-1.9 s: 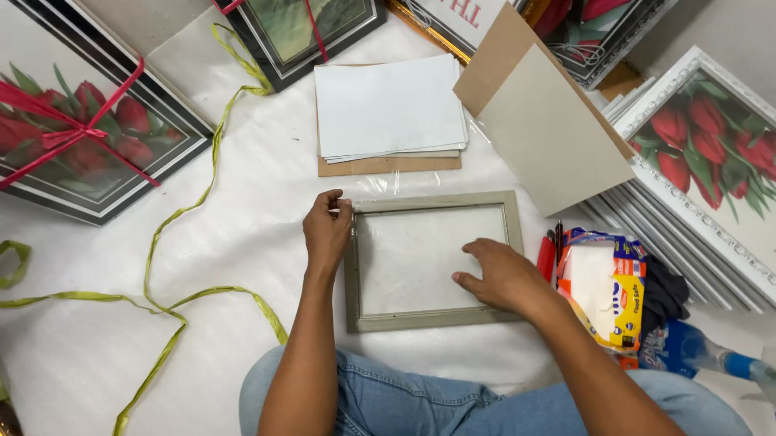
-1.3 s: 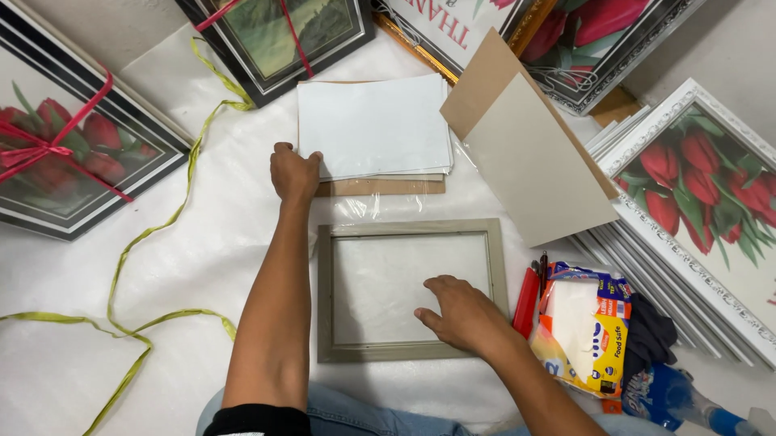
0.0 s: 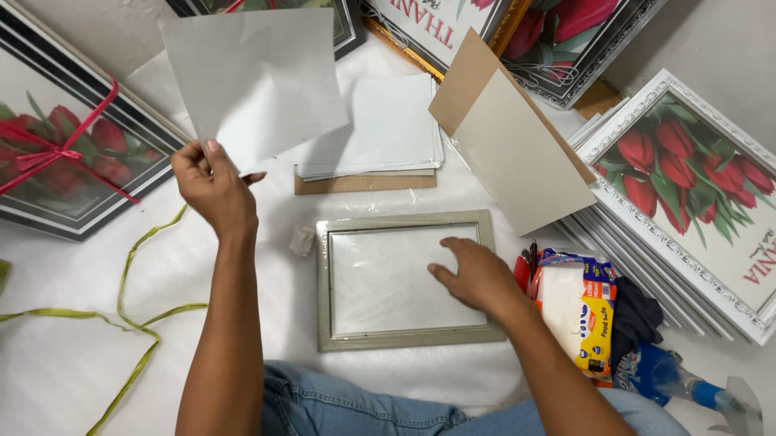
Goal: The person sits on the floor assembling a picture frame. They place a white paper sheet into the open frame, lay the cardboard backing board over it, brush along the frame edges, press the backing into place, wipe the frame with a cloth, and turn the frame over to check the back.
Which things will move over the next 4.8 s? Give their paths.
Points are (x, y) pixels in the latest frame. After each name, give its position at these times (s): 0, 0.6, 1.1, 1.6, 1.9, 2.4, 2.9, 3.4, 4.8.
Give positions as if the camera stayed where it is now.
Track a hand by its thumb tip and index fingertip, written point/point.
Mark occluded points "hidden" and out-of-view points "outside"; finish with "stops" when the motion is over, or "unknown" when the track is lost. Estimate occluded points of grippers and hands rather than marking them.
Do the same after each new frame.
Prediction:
white paper sheet: (257, 82) (394, 228) (387, 226) (409, 240) (421, 276) (419, 281) stops
left hand: (203, 144)/(202, 144) (308, 268)/(309, 264) (307, 259)/(306, 257) (334, 277)/(330, 275) (339, 293)/(330, 292) (343, 288)/(318, 285) stops
right hand: (438, 268)/(446, 243) (489, 255)/(511, 227) (475, 269)/(480, 255) (485, 265)/(488, 251) (502, 288)/(502, 285) (498, 271)/(520, 271) (487, 278)/(509, 268) stops

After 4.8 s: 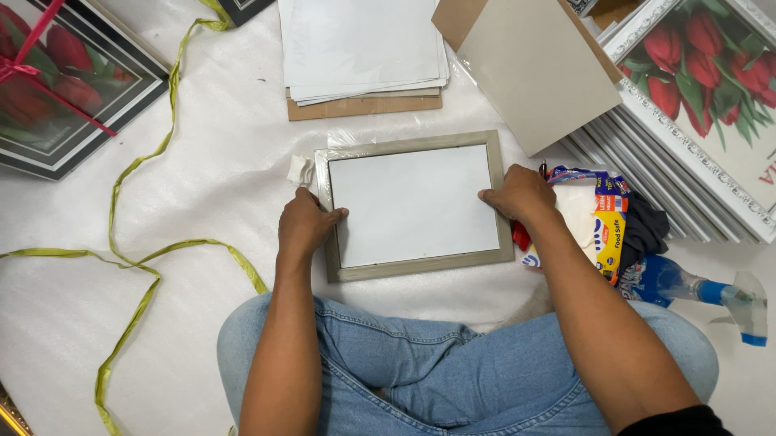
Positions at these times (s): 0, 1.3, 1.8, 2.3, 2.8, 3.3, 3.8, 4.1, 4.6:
clear plastic sheet: (366, 103) (382, 97) (402, 108) (416, 214) (407, 212) stops
left hand: (344, 213)/(317, 208) (346, 78)/(347, 75) (357, 116)/(358, 87) (355, 244)/(354, 240) (362, 255)/(362, 251) (396, 286)/(396, 221) (400, 251)/(385, 217) (331, 212)/(294, 219) (339, 224)/(311, 227)
right hand: (490, 197)/(509, 188) (488, 189)/(502, 199) (488, 192)/(506, 193) (466, 169)/(465, 148) (449, 226)/(450, 200) (432, 211)/(444, 175) (455, 205)/(460, 185) (484, 218)/(507, 204) (481, 232)/(503, 213)

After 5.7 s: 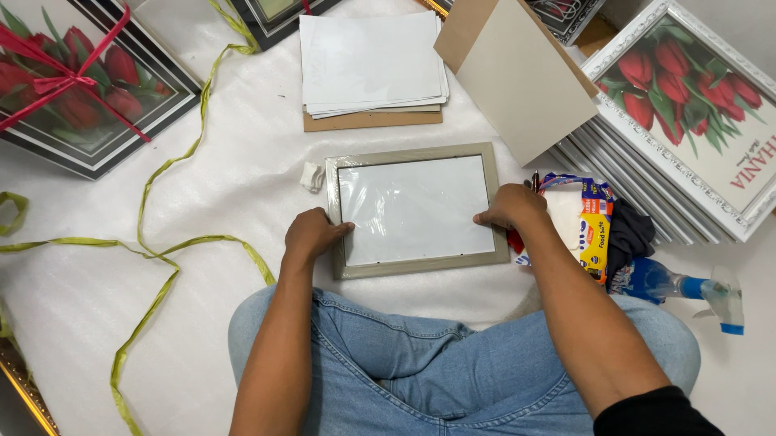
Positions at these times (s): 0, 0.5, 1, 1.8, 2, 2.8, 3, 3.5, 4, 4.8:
brown backing board with metal hangers: (464, 29) (464, 29) (464, 29) (464, 29) (480, 17) (475, 12) (378, 166) (386, 137) (398, 144) (468, 103)
left hand: (352, 227)/(329, 229) (353, 227)/(329, 229) (342, 206)/(324, 220) (345, 200)/(332, 220) (344, 198)/(334, 218) (259, 144)/(345, 137) (259, 152)/(315, 147) (298, 179)/(316, 145) (308, 178)/(325, 152) (409, 177)/(420, 168)
right hand: (476, 223)/(502, 210) (478, 223)/(502, 211) (569, 130)/(590, 133) (591, 90)/(590, 85) (570, 89)/(576, 74) (589, 96)/(574, 87) (446, 198)/(435, 196) (484, 169)/(491, 110) (514, 152)/(494, 100) (534, 98)/(523, 99)

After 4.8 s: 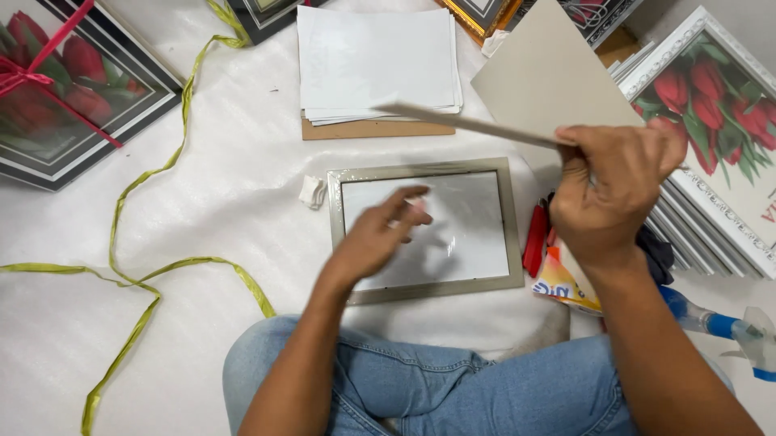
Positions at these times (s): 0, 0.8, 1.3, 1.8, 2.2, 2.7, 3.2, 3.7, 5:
brown backing board with metal hangers: (491, 128) (423, 178) (418, 203) (422, 220) (423, 222) stops
left hand: (421, 210)/(428, 191) (458, 311)/(452, 260) (463, 318)/(453, 267) (367, 188)/(362, 182) (335, 173)/(325, 168) (337, 184)/(332, 177) (335, 193)/(327, 182) (334, 195)/(329, 178) (339, 202)/(325, 179)
right hand: (570, 130)/(559, 132) (451, 155)/(443, 141) (445, 186)/(429, 152) (445, 199)/(430, 167) (445, 202)/(429, 171) (436, 209)/(426, 171) (431, 213)/(424, 176) (427, 213)/(423, 180) (486, 196)/(490, 161)

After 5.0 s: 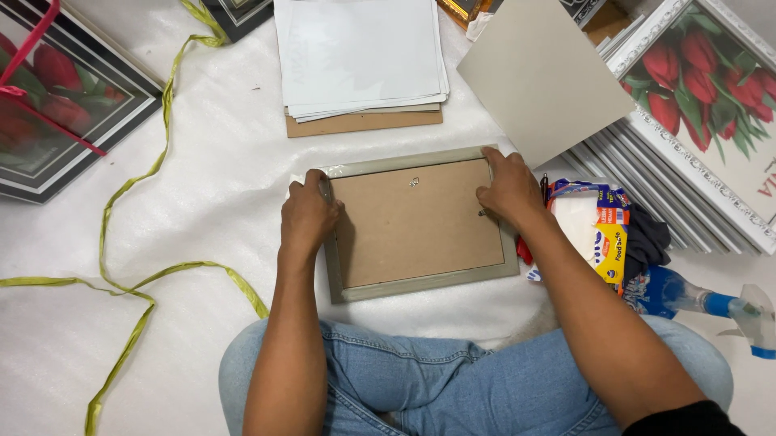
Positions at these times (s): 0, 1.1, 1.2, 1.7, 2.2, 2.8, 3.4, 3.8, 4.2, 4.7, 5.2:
brown backing board with metal hangers: (416, 223) (412, 220) (410, 216) (409, 209) (404, 207) (408, 226) stops
left hand: (335, 203)/(320, 180) (339, 208)/(309, 193) (340, 205)/(309, 190) (355, 218)/(321, 200) (349, 212)/(316, 192) (307, 226)/(296, 222) (321, 228)/(319, 243) (325, 229)/(323, 245) (321, 223)/(314, 234) (314, 212)/(307, 223) (315, 210)/(308, 219)
right hand: (485, 191)/(488, 154) (479, 196)/(479, 180) (470, 205)/(474, 185) (471, 236)/(480, 192) (471, 226)/(471, 186) (524, 214)/(506, 200) (490, 219)/(484, 214) (488, 219)/(484, 224) (523, 193)/(520, 193) (523, 202)/(532, 200) (624, 193)/(619, 185)

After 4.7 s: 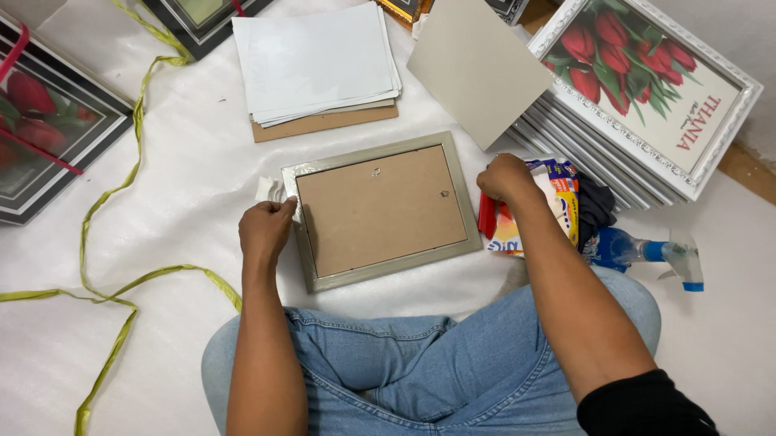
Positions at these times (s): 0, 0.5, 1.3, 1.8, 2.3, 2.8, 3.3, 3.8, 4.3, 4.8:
yellow and blue tissue pack: (542, 206) (542, 206) (523, 207) (530, 217) (534, 217) (524, 211) (524, 210) (525, 212) (514, 207) (518, 209)
dark cloth: (595, 206) (595, 206) (595, 206) (595, 206) (595, 206) (575, 231) (577, 234) stops
right hand: (487, 181)/(497, 179) (569, 159)/(567, 154) (523, 186)/(545, 194) (542, 171)/(561, 179) (504, 197)/(509, 201) (556, 198)/(559, 193) (568, 200)/(576, 200) (562, 210)/(559, 181) (557, 209)/(559, 184) (563, 205)/(571, 205)

